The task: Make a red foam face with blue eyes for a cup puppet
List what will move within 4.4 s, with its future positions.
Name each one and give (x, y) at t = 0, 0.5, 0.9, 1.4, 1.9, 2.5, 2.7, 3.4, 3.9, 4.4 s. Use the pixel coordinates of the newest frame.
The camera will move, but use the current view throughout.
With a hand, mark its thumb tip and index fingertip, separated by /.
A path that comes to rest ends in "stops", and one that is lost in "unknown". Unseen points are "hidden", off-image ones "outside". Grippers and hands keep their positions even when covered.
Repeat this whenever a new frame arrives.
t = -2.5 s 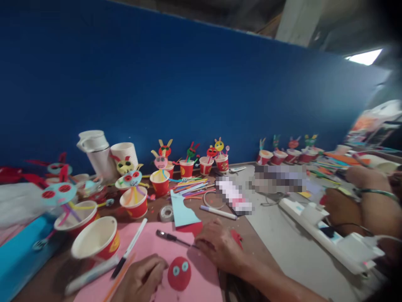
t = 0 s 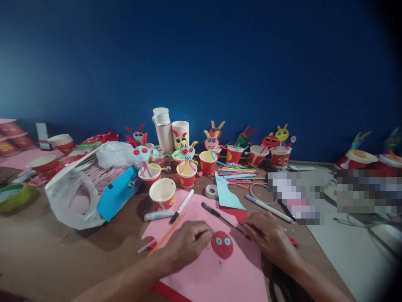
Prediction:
red foam circle: (222, 245) (222, 245) (222, 245) (219, 242) (222, 242) (227, 234) (227, 234) (206, 237) (205, 228) (205, 228)
small blue foam eye: (219, 241) (219, 241) (219, 241) (219, 241) (220, 238) (227, 259) stops
left hand: (208, 232)/(207, 247) (215, 247)/(220, 252) (214, 243)/(219, 236) (204, 223)/(211, 222) (205, 224)/(210, 228) (212, 231)/(217, 236) (218, 236)/(221, 241) (198, 230)/(193, 238) (220, 254)/(223, 259) (215, 246)/(216, 255)
right hand: (243, 225)/(241, 227) (250, 217)/(246, 215) (246, 220)/(244, 223) (226, 248)/(218, 230) (225, 248)/(219, 230) (230, 241)/(225, 224) (230, 240)/(225, 224) (238, 235)/(233, 233) (246, 221)/(245, 224) (229, 254)/(227, 250)

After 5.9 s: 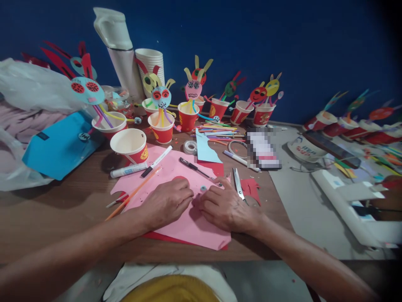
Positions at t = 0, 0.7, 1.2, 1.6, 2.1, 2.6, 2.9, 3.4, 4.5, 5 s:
small blue foam eye: (203, 189) (203, 187) hidden hidden hidden (204, 197) stops
left hand: (190, 197)/(188, 204) (193, 205)/(200, 206) (195, 203)/(199, 206) (194, 202)/(198, 205) (194, 201)/(197, 202) (194, 202)/(198, 201) (195, 203)/(199, 200) (195, 204)/(198, 202) (192, 206)/(195, 205) (190, 209)/(198, 201)
right hand: (203, 207)/(205, 210) (208, 185)/(203, 186) (206, 185)/(206, 186) (210, 190)/(209, 193) (208, 196)/(205, 195) (224, 176)/(221, 178) (233, 168)/(229, 168) (240, 161)/(236, 158) (185, 169)/(183, 171) (127, 170)/(131, 172)

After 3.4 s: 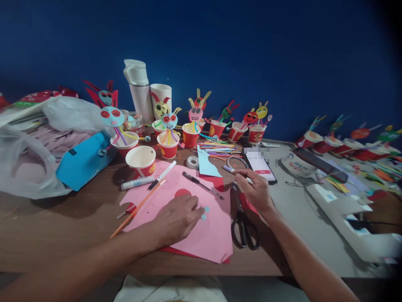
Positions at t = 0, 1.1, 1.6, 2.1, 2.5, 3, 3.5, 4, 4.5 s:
white glue pen: (138, 182) (138, 182) (134, 184) (178, 184) (204, 192) (221, 180) (213, 185) (208, 187) (214, 177)
left hand: (198, 215)/(200, 213) (195, 217)/(198, 217) (193, 221)/(200, 214) (194, 211)/(196, 212) (193, 201)/(189, 198) (182, 183)/(184, 183) (186, 192)/(184, 197) (206, 188)/(204, 188) (215, 168)/(212, 174)
right hand: (238, 174)/(234, 172) (189, 181)/(187, 183) (137, 182)/(140, 184) (179, 191)/(175, 183) (206, 196)/(200, 193) (218, 184)/(215, 179) (218, 185)/(209, 181) (211, 195)/(206, 186) (219, 185)/(217, 183)

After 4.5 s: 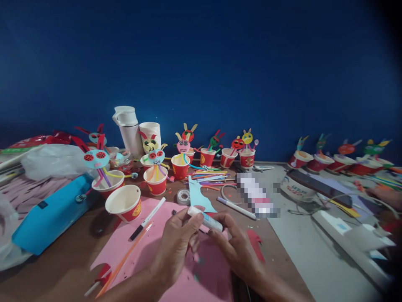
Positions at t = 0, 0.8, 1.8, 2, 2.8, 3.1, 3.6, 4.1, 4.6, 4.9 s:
white glue pen: (205, 219) (200, 217) (201, 226) (209, 224) (212, 251) (206, 253) (203, 253) (203, 255) stops
left hand: (202, 212)/(201, 217) (197, 210)/(199, 211) (200, 219)/(200, 218) (206, 230)/(205, 233) (184, 266)/(186, 277) (185, 266)/(190, 274) (187, 267)/(192, 272) (188, 268)/(190, 272) (188, 269)/(190, 274) (187, 269)/(187, 278)
right hand: (212, 230)/(211, 225) (215, 221)/(216, 244) (208, 236)/(205, 216) (215, 229)/(214, 216) (214, 255)/(211, 248) (209, 258)/(208, 250) (205, 255)/(204, 250) (204, 258)/(206, 253) stops

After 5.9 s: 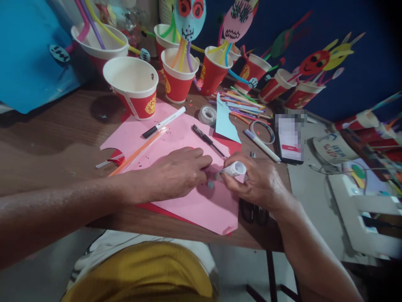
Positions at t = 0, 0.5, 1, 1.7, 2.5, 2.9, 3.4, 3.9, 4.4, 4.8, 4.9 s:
small blue foam eye: (217, 174) (217, 174) (217, 174) (217, 175) (212, 169) (211, 167) (211, 168) (209, 167) (206, 168) (204, 166) (203, 166)
white glue pen: (232, 169) (231, 170) (233, 170) (243, 164) (244, 168) (243, 176) (240, 178) (240, 178) (247, 174) stops
left hand: (200, 176)/(201, 181) (201, 176)/(200, 182) (201, 176)/(202, 182) (201, 175)/(206, 182) (206, 167)/(211, 170) (205, 167)/(211, 170) (204, 166)/(209, 171) (204, 165)/(206, 171) (198, 166)/(198, 170) (198, 165)/(195, 169) (198, 165)/(195, 168)
right hand: (224, 172)/(227, 171) (223, 173)/(225, 170) (223, 172)/(225, 170) (238, 165)/(239, 166) (236, 172)/(240, 164) (231, 179)/(237, 171) (227, 181)/(232, 173) (228, 182)/(232, 173) (236, 177)/(241, 170) stops

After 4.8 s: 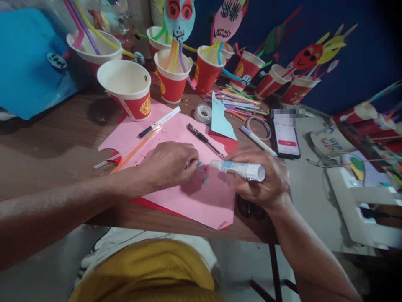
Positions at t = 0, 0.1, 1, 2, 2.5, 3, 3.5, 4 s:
white glue pen: (238, 169) (237, 169) (235, 171) (223, 178) stops
left hand: (194, 163)/(192, 166) (194, 163)/(191, 166) (193, 158)/(196, 156) (186, 188)/(186, 194) stops
right hand: (228, 172)/(231, 164) (228, 173)/(231, 164) (226, 174)/(228, 167) (214, 183)/(214, 176) (215, 181)/(216, 176) (215, 182)/(216, 179) (213, 181)/(215, 177) (214, 179)/(216, 176)

